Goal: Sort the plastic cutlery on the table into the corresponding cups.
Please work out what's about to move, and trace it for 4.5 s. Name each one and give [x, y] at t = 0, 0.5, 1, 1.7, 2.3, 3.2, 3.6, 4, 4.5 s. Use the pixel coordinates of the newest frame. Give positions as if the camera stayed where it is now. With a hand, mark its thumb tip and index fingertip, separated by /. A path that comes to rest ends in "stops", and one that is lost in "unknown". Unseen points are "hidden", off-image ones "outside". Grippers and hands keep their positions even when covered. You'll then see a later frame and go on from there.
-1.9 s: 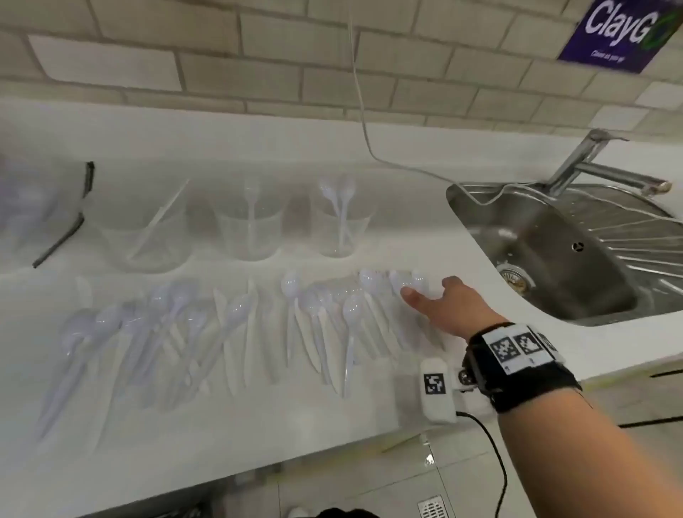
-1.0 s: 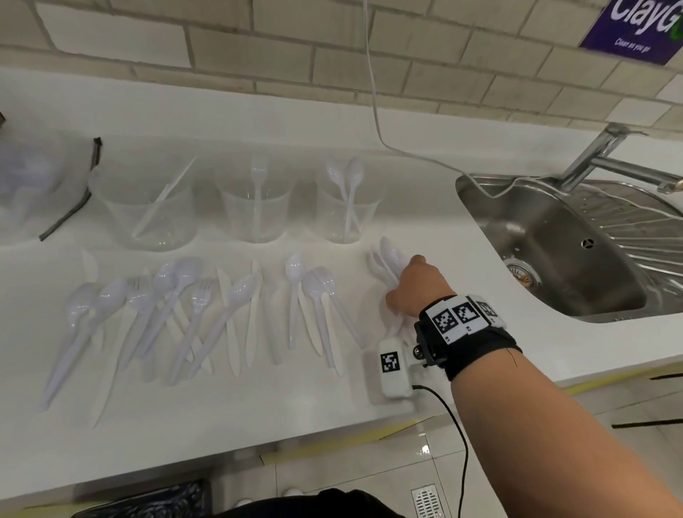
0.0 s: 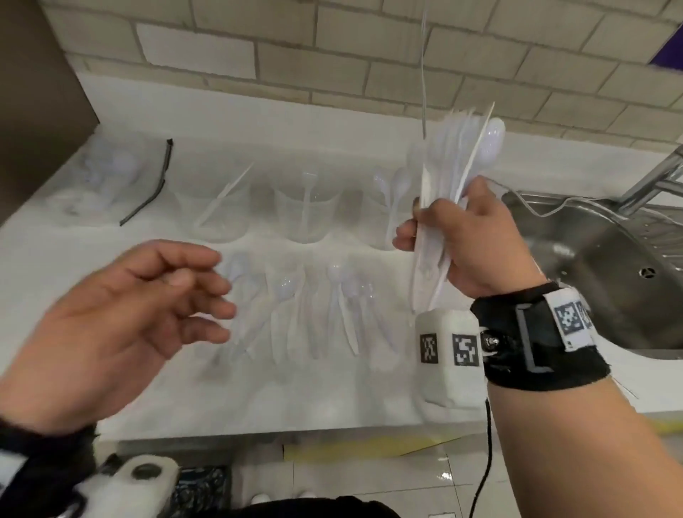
bunch of white plastic cutlery: hidden [358, 152] [350, 174] [282, 270] [271, 254] [182, 209] [204, 240] [205, 241] [195, 227]
pair of white plastic knives: hidden hidden hidden hidden hidden hidden [243, 203] [316, 172] [238, 222]

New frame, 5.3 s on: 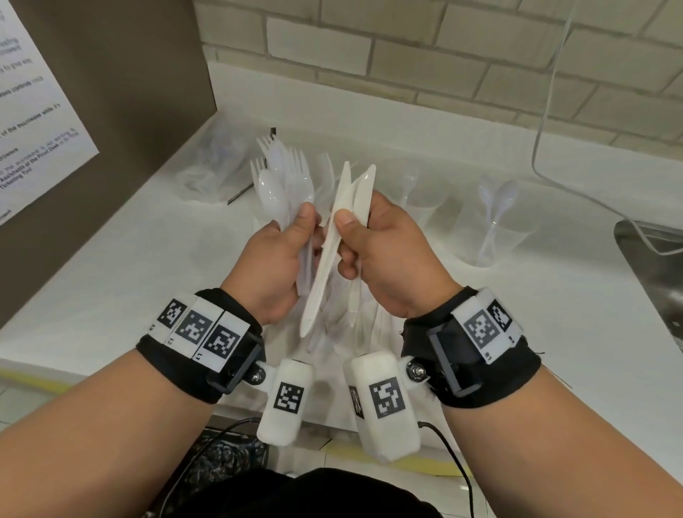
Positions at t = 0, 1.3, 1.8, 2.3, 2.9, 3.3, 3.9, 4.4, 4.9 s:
bunch of white plastic cutlery: [291, 214] [301, 219] [326, 236] [330, 246] [312, 236] [312, 244] [323, 245] [315, 235] [309, 242]
pair of white plastic knives: [341, 235] [328, 179] stops
bunch of white plastic forks: hidden [326, 207] [387, 221] [369, 218] [356, 226] [382, 217] [373, 210] [496, 91] [450, 121]
left hand: [310, 201]/[331, 227] [321, 215]/[336, 224] [345, 227]/[350, 231] [355, 237]/[355, 235] [331, 226]/[349, 237] [328, 240]/[323, 236] [333, 252]/[318, 243] [325, 243]/[321, 244] [322, 230]/[334, 253]
right hand: [339, 212]/[331, 208] [327, 186]/[322, 200] [351, 194]/[362, 201] [357, 206]/[354, 221] [365, 196]/[355, 200] [338, 185]/[365, 176] [336, 195]/[344, 199] [497, 45]/[485, 55] [423, 107]/[439, 101]

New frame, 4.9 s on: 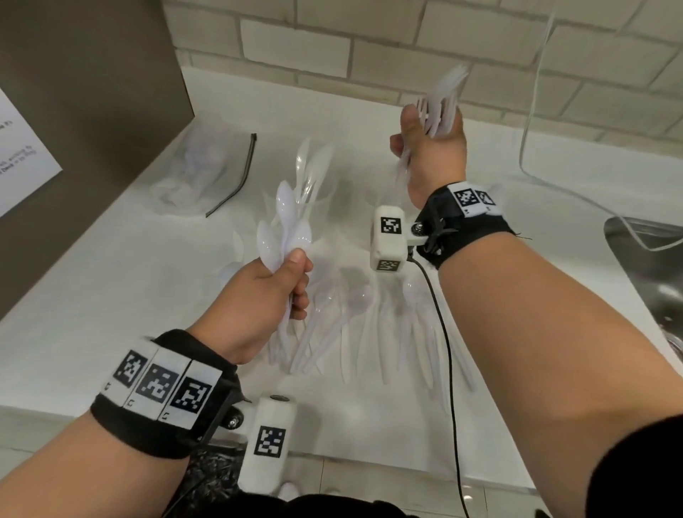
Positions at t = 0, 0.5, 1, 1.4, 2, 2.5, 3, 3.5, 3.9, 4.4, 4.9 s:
bunch of white plastic cutlery: [285, 262] [301, 265] [332, 274] [334, 284] [373, 279] [447, 236] [497, 203] [485, 225] stops
bunch of white plastic forks: [429, 128] [388, 206] stops
bunch of white plastic cutlery: [393, 331] [393, 331] [393, 331] [393, 331] [393, 331] [393, 331] [393, 331] [393, 331] [396, 322] [381, 297] [387, 299]
left hand: [300, 247]/[314, 271] [318, 248]/[329, 271] [367, 276]/[358, 270] [377, 288]/[369, 275] [381, 308]/[361, 265] [396, 314]/[366, 248] [342, 342]/[340, 314] [363, 331]/[367, 312] [380, 319]/[370, 334] [387, 299]/[383, 327] [361, 276]/[373, 257]
right hand: [402, 112]/[418, 105] [406, 124]/[419, 120] [348, 229]/[348, 215] [350, 227]/[332, 231] [367, 250]/[381, 239] [464, 180]/[486, 184] [492, 171]/[515, 158] [459, 295]/[471, 304] [379, 352]/[423, 348] [374, 323]/[387, 313] [388, 324]/[405, 305]

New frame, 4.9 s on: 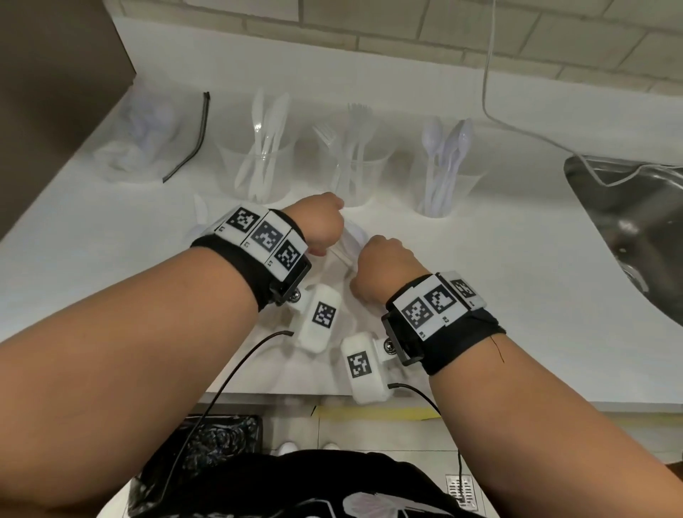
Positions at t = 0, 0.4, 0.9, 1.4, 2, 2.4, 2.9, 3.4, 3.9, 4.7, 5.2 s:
bunch of white plastic cutlery: [357, 248] [356, 251] [354, 253] [348, 246] [348, 215] [290, 237] [232, 205] [214, 212] [211, 200] [187, 170] [212, 160]
bunch of white plastic knives: hidden hidden hidden hidden hidden hidden [229, 206] [229, 218] [247, 232] [269, 82] [254, 116]
left hand: [329, 225]/[341, 207] [332, 218]/[339, 196] [331, 233]/[336, 238] [293, 224]/[316, 203] [273, 201]/[269, 194] [320, 214]/[324, 229] [267, 178]/[270, 208] [273, 242]/[264, 220] [236, 180]/[271, 216] [217, 154]/[221, 179] [239, 158]/[257, 173]
right hand: [361, 272]/[376, 253] [366, 273]/[375, 255] [361, 272]/[369, 255] [365, 265]/[366, 250] [349, 237]/[351, 236] [286, 285]/[279, 277] [230, 283]/[238, 282] [195, 195]/[232, 195] [236, 170]/[243, 178] [261, 28]/[277, 21] [260, 82]/[259, 91]

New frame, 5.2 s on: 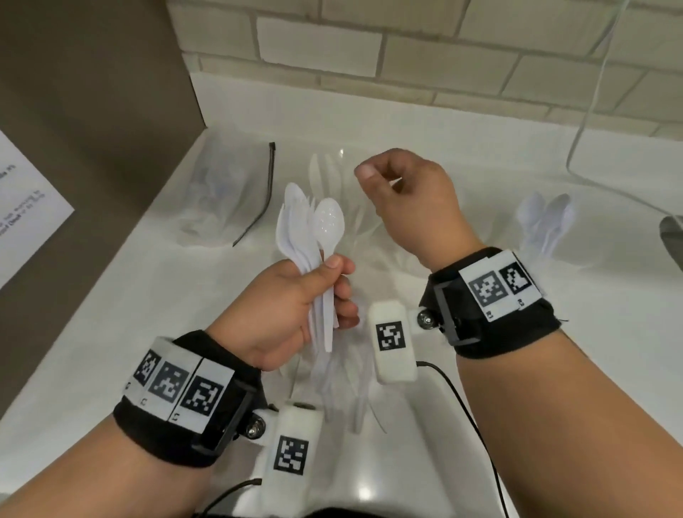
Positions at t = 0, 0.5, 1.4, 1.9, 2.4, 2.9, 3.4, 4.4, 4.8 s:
bunch of white plastic cutlery: [315, 262] [371, 277] [406, 265] [393, 251] [397, 246] [370, 237] [426, 254] [571, 231] [562, 253]
few white plastic forks: hidden hidden [379, 264] [391, 261] [386, 250] [481, 177] [474, 195] [457, 234] [457, 234]
left hand: [342, 258]/[358, 271] [390, 276]/[404, 285] [401, 245]/[408, 272] [405, 245]/[402, 258] [380, 228]/[394, 255] [355, 223]/[371, 249] [410, 246]/[426, 273] [297, 294]/[294, 290] [264, 360]/[231, 313]
right hand: [363, 168]/[359, 174] [357, 222]/[367, 207] [401, 217]/[391, 206] [415, 211]/[399, 200] [409, 213]/[404, 221] [522, 130]/[511, 128] [424, 201]/[427, 151] [609, 192]/[594, 190] [448, 253]/[461, 253]

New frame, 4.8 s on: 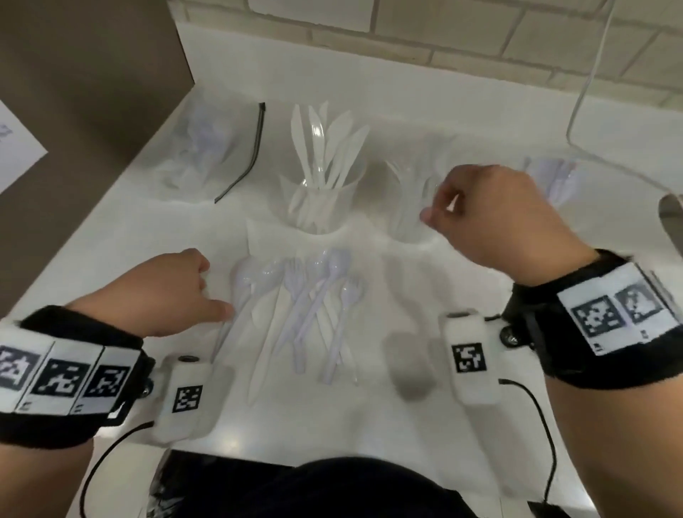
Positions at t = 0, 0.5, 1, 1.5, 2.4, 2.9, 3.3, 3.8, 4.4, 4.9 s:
bunch of white plastic cutlery: [290, 312] [295, 301] [311, 297] [314, 288] [314, 278] [320, 281] [390, 230] [320, 236] [328, 141] [312, 193]
left hand: [236, 312]/[208, 266] [272, 313]/[259, 295] [243, 260]/[241, 214] [269, 281]/[277, 239] [278, 283]/[303, 254] [280, 260]/[310, 217] [306, 233]/[327, 201] [341, 187]/[343, 207] [286, 178]/[336, 178] [324, 194]/[343, 183]
right hand: [424, 206]/[438, 208] [293, 309]/[337, 299] [292, 326]/[318, 264] [317, 318]/[319, 268] [329, 284]/[326, 264] [335, 284]/[325, 274] [376, 255]/[371, 234] [290, 267]/[274, 251] [268, 154]/[283, 142] [263, 230]/[267, 218]

